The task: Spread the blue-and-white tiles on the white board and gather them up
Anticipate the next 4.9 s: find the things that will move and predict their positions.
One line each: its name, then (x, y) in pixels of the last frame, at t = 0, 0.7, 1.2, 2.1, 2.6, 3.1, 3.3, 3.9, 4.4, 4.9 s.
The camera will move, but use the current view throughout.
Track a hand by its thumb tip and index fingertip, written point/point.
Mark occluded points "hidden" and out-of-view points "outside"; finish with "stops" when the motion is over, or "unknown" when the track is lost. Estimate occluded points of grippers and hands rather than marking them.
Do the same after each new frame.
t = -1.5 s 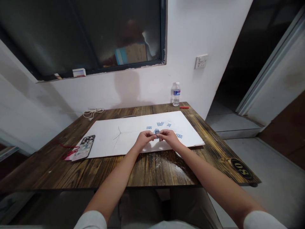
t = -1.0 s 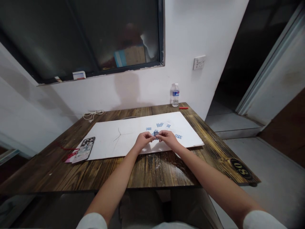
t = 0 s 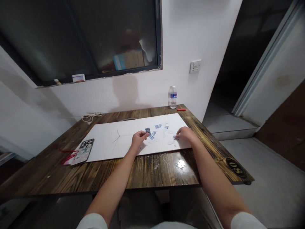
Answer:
stack of blue-and-white tiles: (148, 132) (148, 132) (150, 133) (154, 135) (152, 133) (151, 133) (152, 133) (153, 134) stops
blue-and-white tile: (175, 137) (175, 137) (160, 132) hidden hidden hidden hidden hidden hidden hidden
blue-and-white tile: hidden hidden hidden hidden hidden (170, 141) (167, 139) (157, 138) (154, 137) hidden
left hand: (150, 134)/(147, 135) (150, 134)/(147, 134) (151, 135)/(149, 138) (154, 139)/(151, 139) (152, 136)/(150, 137) (152, 136)/(150, 137) (152, 136)/(150, 137) (153, 138)/(151, 139) stops
right hand: (175, 138)/(177, 136) (175, 139)/(178, 138) (161, 132)/(163, 133) (158, 137)/(159, 137) (172, 146)/(171, 143) (172, 145)/(170, 142) (166, 141)/(165, 139) (158, 137)/(156, 138) (157, 138)/(151, 135) (155, 138)/(153, 132)

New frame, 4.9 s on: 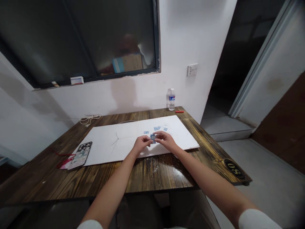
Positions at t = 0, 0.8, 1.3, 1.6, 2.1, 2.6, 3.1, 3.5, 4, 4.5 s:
right hand: (154, 140)/(153, 134) (157, 144)/(156, 144) (157, 143)/(154, 142) (156, 143)/(153, 141) (157, 144)/(154, 143) (156, 144)/(154, 142) (157, 144)/(154, 144) (156, 145)/(156, 144) stops

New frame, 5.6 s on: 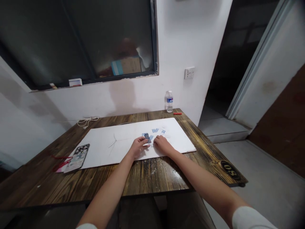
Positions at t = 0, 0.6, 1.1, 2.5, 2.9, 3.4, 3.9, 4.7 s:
blue-and-white tile: hidden hidden (151, 150) hidden hidden (153, 143) (153, 144) hidden
right hand: (155, 143)/(154, 143) (154, 161)/(154, 153) (150, 150)/(152, 152) (151, 159)/(149, 155) (150, 158)/(148, 155) (152, 141)/(152, 142) (152, 139)/(155, 140) (164, 134)/(163, 131)

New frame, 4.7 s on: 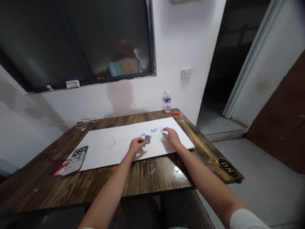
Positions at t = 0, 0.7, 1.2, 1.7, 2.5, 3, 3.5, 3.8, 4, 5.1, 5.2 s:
stack of blue-and-white tiles: (148, 139) (146, 138) (146, 138) (150, 140) (144, 137) (142, 136) (143, 136) (143, 135) (143, 136) (148, 138) (148, 138)
blue-and-white tile: hidden (162, 132) (161, 136) (152, 143) hidden hidden hidden hidden hidden hidden hidden
blue-and-white tile: (148, 141) (148, 141) (148, 141) (148, 141) (148, 141) (148, 145) (152, 150) (155, 153) (155, 153) (149, 141) hidden
right hand: (163, 134)/(162, 131) (166, 137)/(164, 136) (161, 136)/(159, 135) (152, 141)/(154, 141) (154, 139)/(153, 137) (151, 158)/(148, 149) (154, 160)/(148, 149) (158, 158)/(153, 152) (156, 154)/(154, 153) (151, 143)/(147, 142) (150, 144)/(147, 142)

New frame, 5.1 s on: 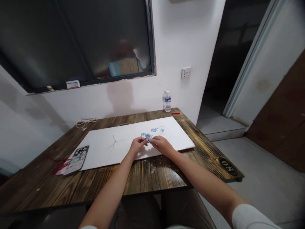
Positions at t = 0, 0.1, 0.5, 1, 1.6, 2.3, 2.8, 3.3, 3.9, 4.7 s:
stack of blue-and-white tiles: (148, 137) (148, 137) (146, 137) (142, 134) (142, 135) (143, 135) (143, 135) (146, 137) (151, 140) (146, 137)
blue-and-white tile: hidden hidden hidden (159, 137) (160, 137) (160, 137) (162, 137) (155, 139) (152, 142) hidden
left hand: (149, 141)/(147, 142) (148, 140)/(147, 142) (147, 139)/(145, 140) (143, 136)/(142, 138) (143, 136)/(141, 138) (144, 137)/(142, 138) (143, 137)/(142, 138) (147, 139)/(145, 140) (151, 144)/(148, 144) (147, 139)/(144, 140)
right hand: (151, 143)/(147, 141) (151, 143)/(147, 142) (155, 136)/(152, 135) (159, 140)/(158, 135) (160, 139)/(159, 137) (162, 138)/(161, 139) (162, 138)/(160, 140) (155, 138)/(153, 136) (150, 142)/(155, 142) (162, 132)/(162, 132)

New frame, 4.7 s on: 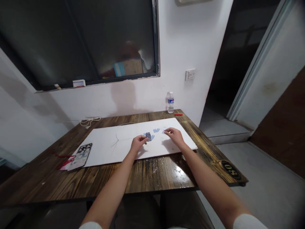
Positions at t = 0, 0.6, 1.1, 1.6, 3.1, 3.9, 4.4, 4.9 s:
stack of blue-and-white tiles: (148, 137) (148, 136) (148, 137) (148, 137) (148, 137) (152, 140) (153, 142) (147, 137)
blue-and-white tile: hidden hidden (162, 138) (163, 139) (157, 140) (154, 140) hidden hidden
left hand: (149, 138)/(147, 139) (149, 138)/(147, 139) (149, 139)/(147, 139) (149, 139)/(146, 139) (149, 139)/(147, 140) (152, 143)/(150, 144) (153, 147)/(150, 147) (148, 139)/(146, 140)
right hand: (165, 132)/(164, 132) (165, 142)/(161, 139) (166, 143)/(161, 141) (165, 143)/(162, 142) (157, 140)/(155, 141) (155, 140)/(153, 137) (153, 144)/(155, 141) (154, 139)/(154, 139)

